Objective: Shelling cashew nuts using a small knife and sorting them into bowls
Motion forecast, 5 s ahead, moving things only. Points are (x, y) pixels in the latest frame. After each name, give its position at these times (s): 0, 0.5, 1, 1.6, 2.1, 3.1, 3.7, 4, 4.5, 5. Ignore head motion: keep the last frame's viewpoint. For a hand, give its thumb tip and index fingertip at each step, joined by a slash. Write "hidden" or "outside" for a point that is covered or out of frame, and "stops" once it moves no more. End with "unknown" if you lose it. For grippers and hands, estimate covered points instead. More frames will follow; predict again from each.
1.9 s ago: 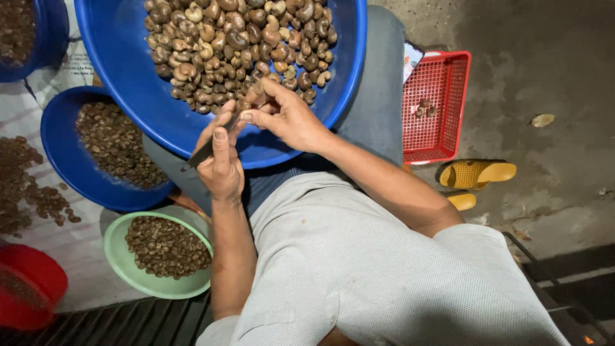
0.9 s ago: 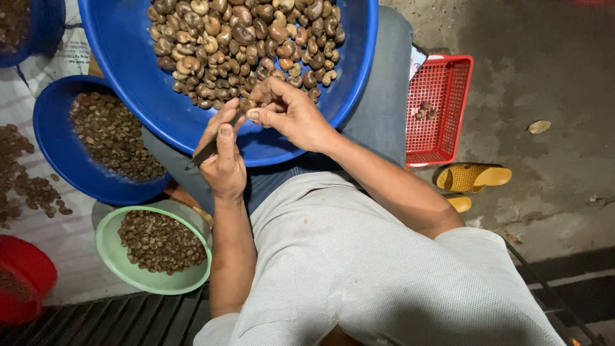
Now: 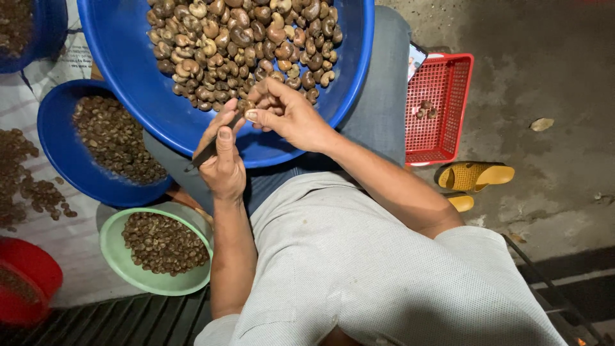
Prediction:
small knife: (213, 143) (213, 143) (212, 143) (215, 145) (216, 145) (227, 139) (223, 144) (220, 144) (215, 141) (212, 150)
brown cashew nut: (246, 106) (246, 104) (247, 103) (248, 103) (249, 107) (427, 118) hidden hidden hidden hidden
right hand: (248, 115)/(248, 98) (252, 107)/(248, 98) (251, 106)/(248, 92) (247, 109)/(240, 90) (258, 110)/(238, 97) (433, 105)/(446, 98) (272, 72)/(270, 68) (273, 95)/(267, 70) (252, 108)/(245, 91) (251, 114)/(247, 107)

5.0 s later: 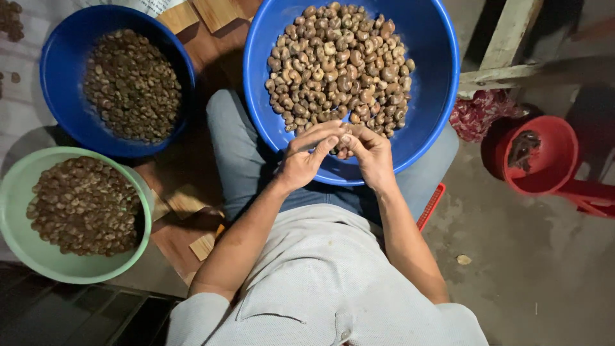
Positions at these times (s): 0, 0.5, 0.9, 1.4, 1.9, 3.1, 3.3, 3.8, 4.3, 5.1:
small knife: (315, 144) (314, 142) (319, 139) (319, 136) (317, 135) (324, 140) (324, 140) (329, 140) (337, 142) (330, 143)
brown cashew nut: (344, 132) (345, 131) (345, 133) (354, 131) (355, 130) (353, 131) (353, 131) (466, 163) hidden hidden
left hand: (335, 137)/(343, 130) (334, 133)/(341, 127) (334, 131)/(341, 125) (330, 133)/(336, 124) (328, 131)/(333, 124) (343, 135)/(348, 130) (342, 134)/(348, 129) (345, 135)/(349, 130) (353, 138)/(358, 133) (348, 138)/(352, 133)
right hand: (343, 137)/(340, 131) (341, 137)/(341, 131) (347, 139)/(349, 135) (352, 139)/(354, 137) (357, 135)/(356, 133) (355, 136)/(353, 117) (352, 137)/(354, 119) (459, 164)/(468, 161) (426, 208)/(427, 206) (375, 114)/(372, 105)

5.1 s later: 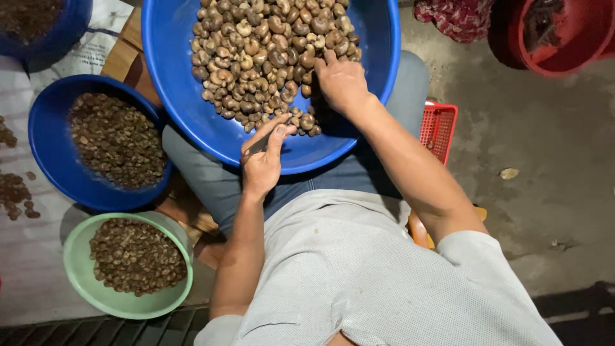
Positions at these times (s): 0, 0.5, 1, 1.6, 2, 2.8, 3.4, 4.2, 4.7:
small knife: (265, 139) (261, 141) (256, 140) (264, 167) (268, 167) (266, 173) (261, 175) (258, 162) (257, 164)
left hand: (279, 128)/(286, 118) (276, 128)/(281, 115) (272, 126)/(278, 114) (280, 158)/(284, 137) (284, 158)/(287, 135) (284, 164)/(291, 144) (281, 164)/(285, 145) (275, 153)/(278, 136) (272, 157)/(280, 137)
right hand: (326, 73)/(320, 64) (323, 87)/(311, 58) (294, 113)/(291, 112) (296, 153)/(298, 153) (301, 152)/(295, 144) (297, 156)/(304, 143) (298, 159)/(305, 146) (290, 153)/(302, 138) (290, 161)/(301, 148)

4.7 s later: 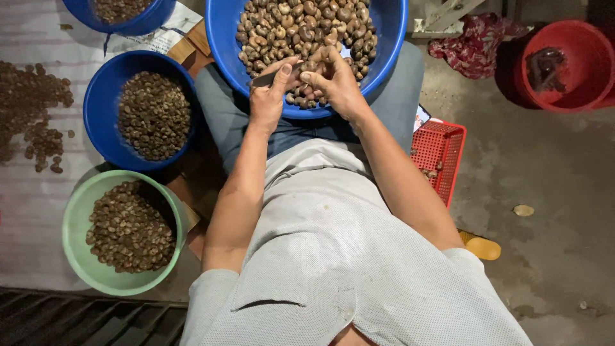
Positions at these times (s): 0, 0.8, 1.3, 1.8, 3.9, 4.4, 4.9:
large blue basin of cashews: (306, 29) (306, 29) (306, 29) (309, 22) (278, 27) (305, 24) (312, 24)
small knife: (272, 77) (272, 80) (189, 53) (184, 43) hidden hidden (204, 22)
left hand: (287, 67)/(296, 59) (288, 65)/(292, 55) (195, 45)/(210, 34) (185, 23)/(187, 29) unknown
right hand: (301, 73)/(313, 65) (419, 172)/(426, 181) (443, 102)/(448, 100) outside/(413, 3) (406, 15)/(413, 21) outside/(415, 5) outside/(423, 3)

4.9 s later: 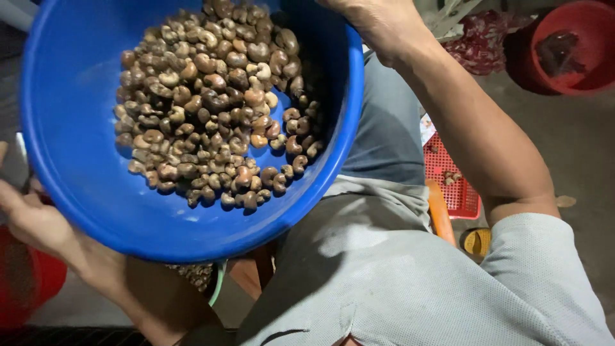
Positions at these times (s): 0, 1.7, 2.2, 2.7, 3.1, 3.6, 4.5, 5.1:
large blue basin of cashews: (192, 101) (207, 131) (203, 126) (197, 116) (203, 158) (160, 257) stops
small knife: (15, 165) hidden hidden hidden (24, 283) outside outside outside
brown cashew nut: hidden hidden hidden hidden hidden hidden (192, 264) (230, 292)
left hand: outside/(6, 151) (48, 209)/(76, 183) unknown

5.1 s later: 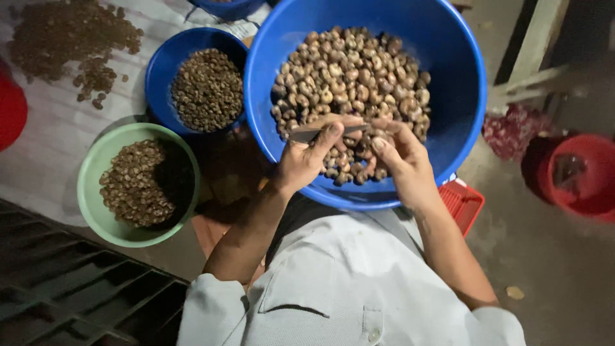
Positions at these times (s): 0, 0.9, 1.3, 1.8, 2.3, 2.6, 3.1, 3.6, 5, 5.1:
small knife: (322, 134) (333, 153) (323, 150) (324, 150) (324, 150) (325, 150) (337, 149) (325, 155) (322, 138) (319, 138)
left hand: (345, 123)/(362, 120) (361, 153)/(369, 140) (351, 143)/(360, 131) (353, 143)/(364, 132) (355, 145)/(364, 134) (355, 146)/(366, 134) (361, 148)/(370, 137) (357, 154)/(369, 141) (350, 131)/(360, 125) (347, 129)/(357, 126)
right hand: (379, 143)/(375, 125) (363, 149)/(369, 125) (364, 156)/(373, 124) (366, 150)/(372, 120) (363, 153)/(368, 133) (367, 149)/(372, 132) (380, 141)/(375, 122) (375, 146)/(375, 122) (452, 210)/(464, 207) (474, 190)/(482, 189)

